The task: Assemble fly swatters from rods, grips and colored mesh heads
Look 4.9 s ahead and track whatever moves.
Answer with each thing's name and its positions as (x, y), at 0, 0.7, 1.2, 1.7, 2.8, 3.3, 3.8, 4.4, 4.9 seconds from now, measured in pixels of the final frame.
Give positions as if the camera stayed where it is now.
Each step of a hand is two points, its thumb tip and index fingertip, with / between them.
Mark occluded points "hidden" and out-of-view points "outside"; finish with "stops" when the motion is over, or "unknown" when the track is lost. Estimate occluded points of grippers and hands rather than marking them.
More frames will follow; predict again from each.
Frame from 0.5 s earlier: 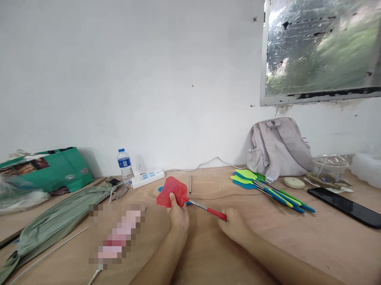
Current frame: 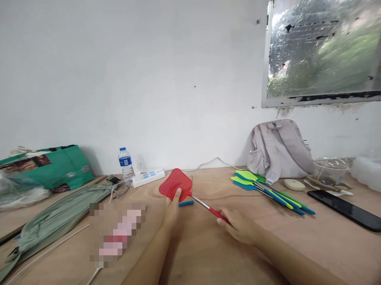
red fly swatter: (193, 196) (259, 177) (264, 182) (268, 186) stops
blue grip: (186, 203) (187, 203) (186, 202) (187, 204) (194, 199) (204, 208) (205, 208) stops
telescopic metal rod: (192, 180) (192, 180) (192, 180) (192, 180) (205, 186) (200, 171) (212, 161) (202, 165) (198, 157)
left hand: (178, 187)/(179, 185) (183, 201)/(187, 199) (181, 205)/(186, 199) (182, 208)/(189, 202) (199, 201)/(196, 197) (206, 215)/(207, 210) (206, 216)/(208, 209) (206, 215)/(207, 219) (207, 216)/(208, 219)
right hand: (220, 220)/(217, 217) (271, 186)/(272, 189) (263, 187)/(261, 183) (197, 196)/(190, 191) (216, 192)/(214, 189) (209, 188)/(206, 192) (208, 189)/(207, 193) (203, 194)/(203, 191) (205, 167)/(207, 182)

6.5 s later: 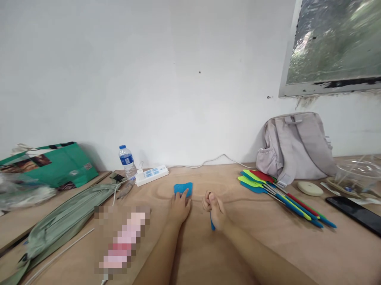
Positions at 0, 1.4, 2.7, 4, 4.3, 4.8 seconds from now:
blue mesh head: (183, 189) (187, 196) (182, 187) (166, 192) (149, 196) (138, 203)
blue grip: (213, 222) (228, 224) (219, 223) (212, 225) (220, 223) (239, 220)
telescopic metal rod: (210, 203) (211, 213) (205, 211) (195, 212) (192, 211) (196, 211)
left hand: (189, 200)/(187, 190) (196, 202)/(192, 201) (193, 198)/(196, 201) (183, 195)/(184, 200) (168, 195)/(169, 199) (157, 196)/(159, 202)
right hand: (210, 193)/(208, 207) (218, 225)/(218, 226) (211, 220)/(207, 222) (205, 223)/(207, 229) (211, 224)/(214, 231) (233, 222)/(227, 219)

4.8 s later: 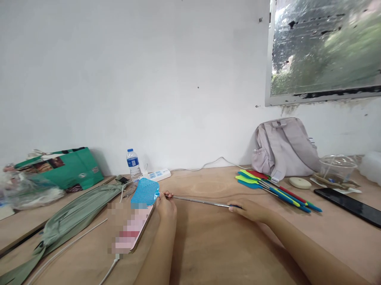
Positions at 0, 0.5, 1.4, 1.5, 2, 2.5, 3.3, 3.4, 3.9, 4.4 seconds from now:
blue mesh head: (146, 193) (146, 190) (115, 190) (113, 190) (111, 193) (121, 193) (116, 196) (117, 197) (141, 194) (146, 196)
blue grip: (236, 207) (241, 206) (239, 208) (241, 206) (244, 203) (248, 202) (259, 196) (259, 195) (275, 191) (282, 189)
telescopic metal rod: (197, 201) (197, 198) (181, 200) (181, 199) (184, 199) (189, 197) (194, 196) (195, 195) (213, 192) (220, 192)
left hand: (162, 188)/(164, 194) (173, 190)/(178, 195) (154, 189)/(160, 198) (152, 187)/(158, 197) (151, 189)/(157, 198) (159, 188)/(164, 194) (146, 189)/(154, 198) (146, 189)/(154, 198) (163, 185)/(173, 183) (157, 187)/(162, 181)
right hand: (230, 209)/(226, 209) (234, 206)/(230, 206) (233, 209)/(229, 210) (235, 207)/(230, 208) (240, 204)/(234, 202) (242, 204)/(241, 203) (256, 196)/(260, 202) (256, 194)/(259, 199) (268, 185)/(273, 191) (273, 184)/(280, 191)

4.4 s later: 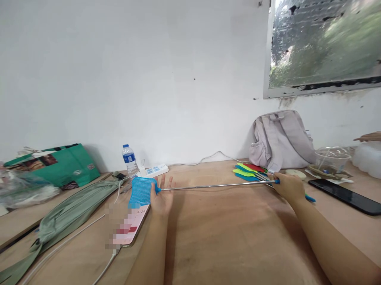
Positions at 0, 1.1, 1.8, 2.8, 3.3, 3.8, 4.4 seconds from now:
blue mesh head: (142, 192) (155, 188) (156, 188) (157, 190) (158, 192) (158, 192) (171, 187)
blue grip: (278, 181) (286, 183) (300, 185) (299, 187) (300, 185) (300, 185) (291, 184)
telescopic metal rod: (217, 186) (222, 185) (229, 187) (230, 188) (230, 189) (230, 188) (231, 186)
left hand: (154, 182)/(159, 177) (140, 189)/(137, 182) (144, 188)/(145, 185) (154, 190)/(147, 189) (156, 190)/(151, 187) (155, 190)/(149, 190) (166, 185)/(162, 184)
right hand: (269, 176)/(276, 184) (277, 184)/(284, 185) (315, 178)/(317, 184) (314, 182)/(315, 188) (317, 179)/(318, 185) (317, 180)/(319, 186) (307, 178)/(309, 184)

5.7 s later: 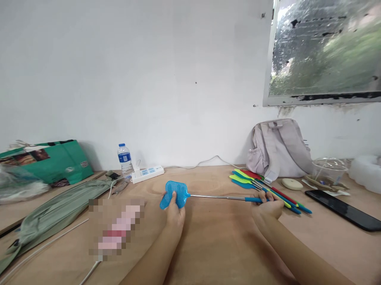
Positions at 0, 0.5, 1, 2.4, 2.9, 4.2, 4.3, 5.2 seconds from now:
blue mesh head: (176, 194) (175, 194) (183, 193) (181, 188) (186, 185) (184, 194) (186, 190) (244, 175)
blue grip: (254, 199) (252, 200) (232, 202) (222, 206) (229, 203) (228, 205) (229, 203) (269, 193)
telescopic metal rod: (217, 197) (217, 197) (211, 198) (204, 199) (210, 196) (208, 201) (210, 199) (259, 184)
left hand: (174, 192)/(167, 190) (173, 192)/(165, 189) (182, 192)/(174, 187) (180, 188)/(174, 179) (181, 188)/(176, 177) (181, 199)/(179, 195) unknown
right hand: (272, 193)/(274, 202) (272, 194)/(271, 203) (250, 199)/(250, 206) (221, 208)/(217, 204) (225, 205)/(223, 204) (224, 210)/(219, 204) (226, 204)/(220, 199) (264, 195)/(268, 187)

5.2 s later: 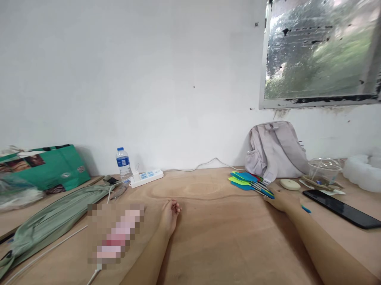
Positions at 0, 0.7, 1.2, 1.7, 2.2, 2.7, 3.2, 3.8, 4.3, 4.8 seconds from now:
telescopic metal rod: (258, 186) (250, 186) (254, 187) stops
blue fly swatter: (255, 190) (255, 190) (255, 190) (255, 190) (255, 190) (255, 190) (252, 192) (245, 187) (216, 188) (209, 209)
right hand: (264, 197)/(268, 188) (253, 195)/(252, 186) (205, 219)/(207, 223) (209, 217)/(211, 221) (208, 217)/(211, 222) (247, 198)/(247, 193) (255, 197)/(258, 192) (258, 192)/(258, 191) (235, 194)/(235, 194) (227, 209)/(224, 210)

